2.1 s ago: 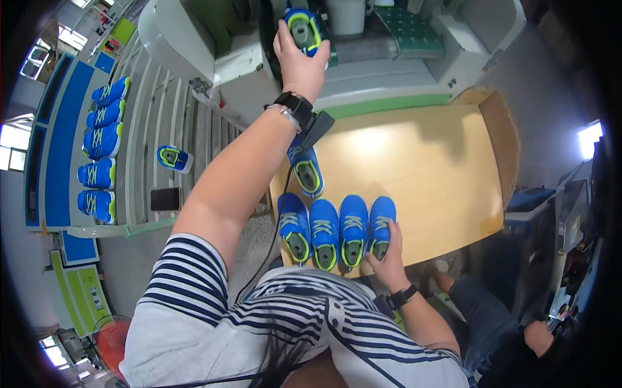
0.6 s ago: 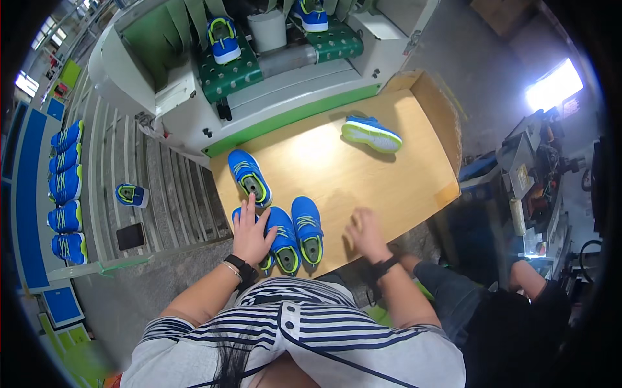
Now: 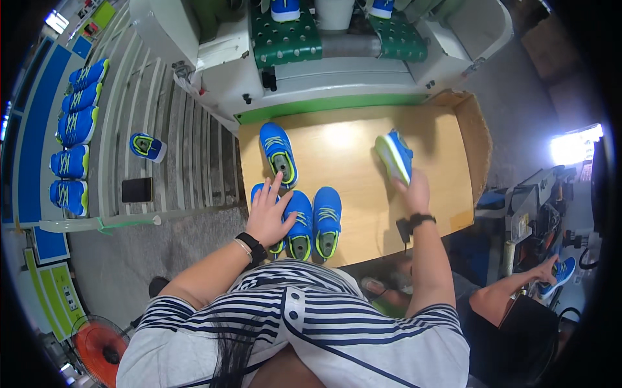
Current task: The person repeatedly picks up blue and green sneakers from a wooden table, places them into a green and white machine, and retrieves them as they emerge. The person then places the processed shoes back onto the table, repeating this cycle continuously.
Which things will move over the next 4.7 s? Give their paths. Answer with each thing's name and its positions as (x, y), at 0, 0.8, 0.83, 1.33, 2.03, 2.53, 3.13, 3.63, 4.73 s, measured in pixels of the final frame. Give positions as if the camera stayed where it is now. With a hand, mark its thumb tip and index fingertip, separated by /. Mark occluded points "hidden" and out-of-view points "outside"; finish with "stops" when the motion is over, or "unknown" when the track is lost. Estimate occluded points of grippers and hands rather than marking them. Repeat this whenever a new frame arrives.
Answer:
blue and green sneaker: (395, 157) (353, 219) (355, 220) (359, 227) (359, 227) (359, 227) (367, 226) (402, 14) (381, 9)
blue and green sneaker: hidden hidden hidden hidden (383, 122) (383, 122) (387, 118) (298, 26) (288, 10)
left hand: (292, 214)/(290, 193) (290, 204)/(291, 186) (291, 204)/(293, 186) (295, 201)/(299, 185) (297, 205)/(301, 189) (295, 214)/(304, 193) (379, 133)/(370, 122) (280, 29)/(299, 35) (302, 191)/(305, 163)
right hand: (394, 181)/(407, 172) (349, 221)/(374, 209) (348, 222)/(372, 210) (335, 294)/(333, 295) (338, 307)/(338, 307) (378, 246)/(393, 236) (363, 248)/(389, 228) (400, 28)/(427, 12) (347, 265)/(361, 219)

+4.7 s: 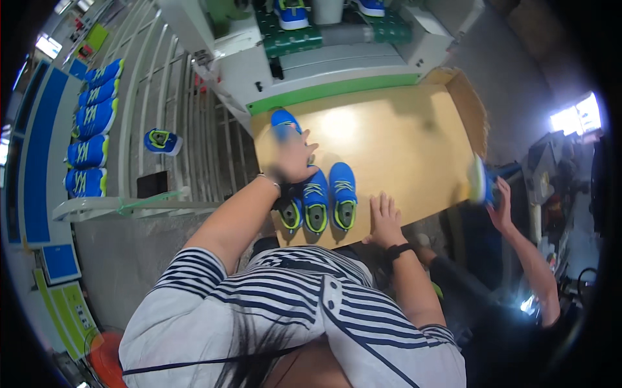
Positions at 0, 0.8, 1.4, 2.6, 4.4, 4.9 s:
blue and green sneaker: (480, 180) (375, 114) (297, 27) (282, 17) hidden hidden
blue and green sneaker: (342, 196) (342, 196) (341, 193) (366, 4) hidden hidden
blue and green sneaker: hidden hidden hidden (526, 179) (300, 125) (251, 135)
left hand: (316, 172)/(316, 147) (322, 169)/(314, 137) (314, 31)/(277, 27) (311, 195)/(306, 172) (326, 163)/(289, 121) (272, 159)/(242, 129)
right hand: (365, 244)/(374, 197) (363, 111)/(388, 105) (336, 220)/(345, 181) (363, 236)/(368, 197) (340, 135)/(340, 112) (304, 145)/(310, 118)

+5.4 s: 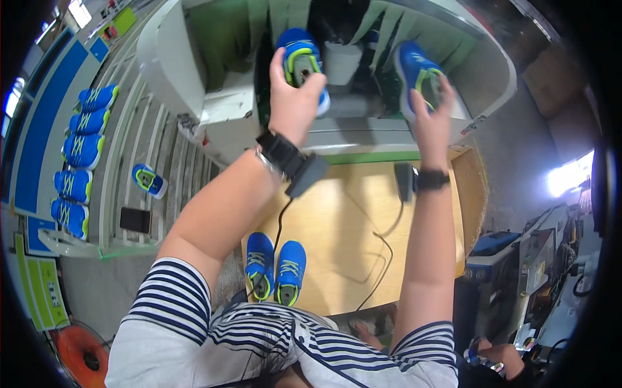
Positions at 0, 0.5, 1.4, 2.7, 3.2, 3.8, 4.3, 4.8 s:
blue and green sneaker: (420, 78) (401, 67) (401, 67) hidden hidden hidden hidden hidden
blue and green sneaker: hidden (414, 193) (381, 199) (318, 278) stops
blue and green sneaker: hidden hidden (538, 311) (538, 311) (538, 311) (354, 186) (299, 249) (329, 231)
left hand: (318, 79)/(283, 54) (298, 242)/(295, 209) (287, 269)/(286, 247) (299, 265)/(300, 248) (300, 265)/(300, 250) (291, 269)/(291, 252) (270, 214)/(284, 210) (319, 268)/(332, 219)
right hand: (411, 95)/(436, 79) (337, 264)/(343, 236) (381, 225)/(395, 211) (310, 285)/(328, 276) (312, 288)/(330, 275) (363, 210)/(382, 194) (317, 251)/(322, 230) (329, 260)/(356, 235)

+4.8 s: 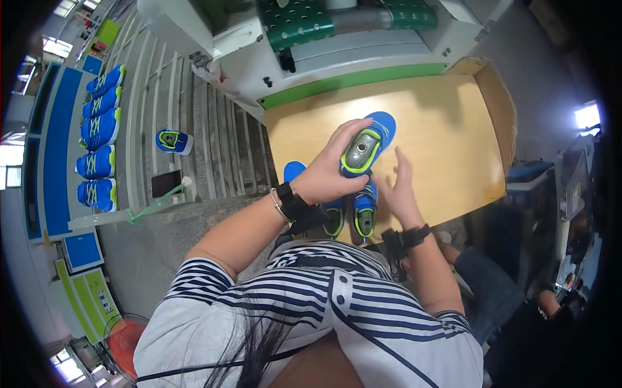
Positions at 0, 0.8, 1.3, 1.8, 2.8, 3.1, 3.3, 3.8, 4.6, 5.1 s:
blue and green sneaker: (367, 145) (294, 93) (175, 192) (152, 128) (176, 117) stops
blue and green sneaker: hidden hidden (497, 172) (497, 172) (447, 110) (433, 176) (413, 191) (407, 205) (396, 199) (396, 199)
blue and green sneaker: hidden hidden hidden hidden hidden hidden hidden hidden (462, 127) (371, 149)
left hand: (364, 178)/(368, 123) (323, 130)/(293, 67) (252, 163)/(200, 144) (208, 99)/(168, 102) (236, 154)/(210, 136) (285, 198)/(277, 174) (321, 202)/(322, 177) (334, 220)/(334, 188) (329, 216)/(329, 192) (347, 144)/(360, 143)
right hand: (373, 180)/(395, 151) (363, 221)/(373, 177) (369, 217)/(376, 175) (368, 219)/(375, 176) (456, 132)/(469, 133) (462, 166)/(468, 160) (428, 179)/(441, 167) (394, 219)/(415, 190) (465, 145)/(489, 138) (384, 174)/(390, 140)

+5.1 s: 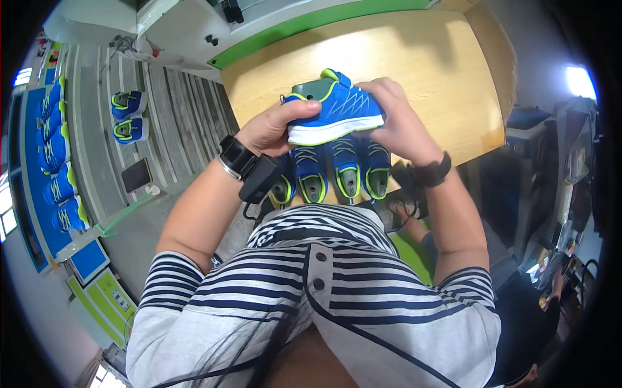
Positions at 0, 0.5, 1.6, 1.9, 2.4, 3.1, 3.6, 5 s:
blue and green sneaker: (376, 170) (380, 151) hidden hidden hidden hidden hidden hidden
blue and green sneaker: (332, 110) outside hidden hidden hidden hidden hidden hidden
left hand: (310, 98)/(328, 94) outside (307, 139)/(299, 97) unknown
right hand: (363, 126)/(368, 85) (385, 176)/(400, 139) (378, 182)/(380, 141) (375, 186)/(375, 163) unknown

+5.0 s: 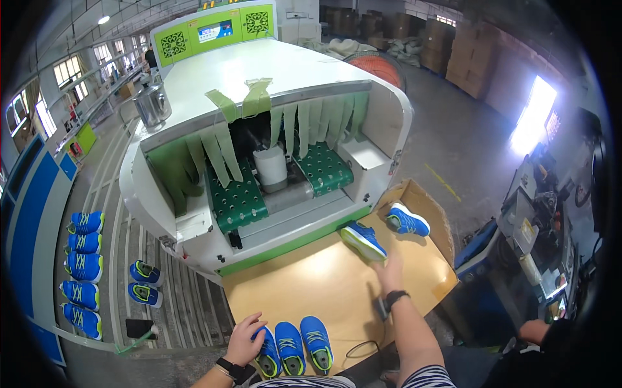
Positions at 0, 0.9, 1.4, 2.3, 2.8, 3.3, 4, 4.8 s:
blue and green sneaker: (408, 220) (405, 223) (359, 296) (284, 288) (288, 287) (288, 287) (292, 286) (324, 152)
blue and green sneaker: (363, 241) (319, 293) (321, 286) (264, 288) stops
blue and green sneaker: hidden hidden hidden outside outside (344, 251) (221, 225) (239, 176)
left hand: (265, 333)/(265, 323) (316, 318)/(305, 288) (319, 302)/(313, 279) outside unknown
right hand: (372, 264)/(387, 249) (410, 244)/(421, 240) (376, 278)/(388, 264) (287, 315)/(288, 292) (312, 312)/(312, 299) (350, 261)/(363, 238) (286, 288)/(305, 258) (326, 166)/(337, 139)

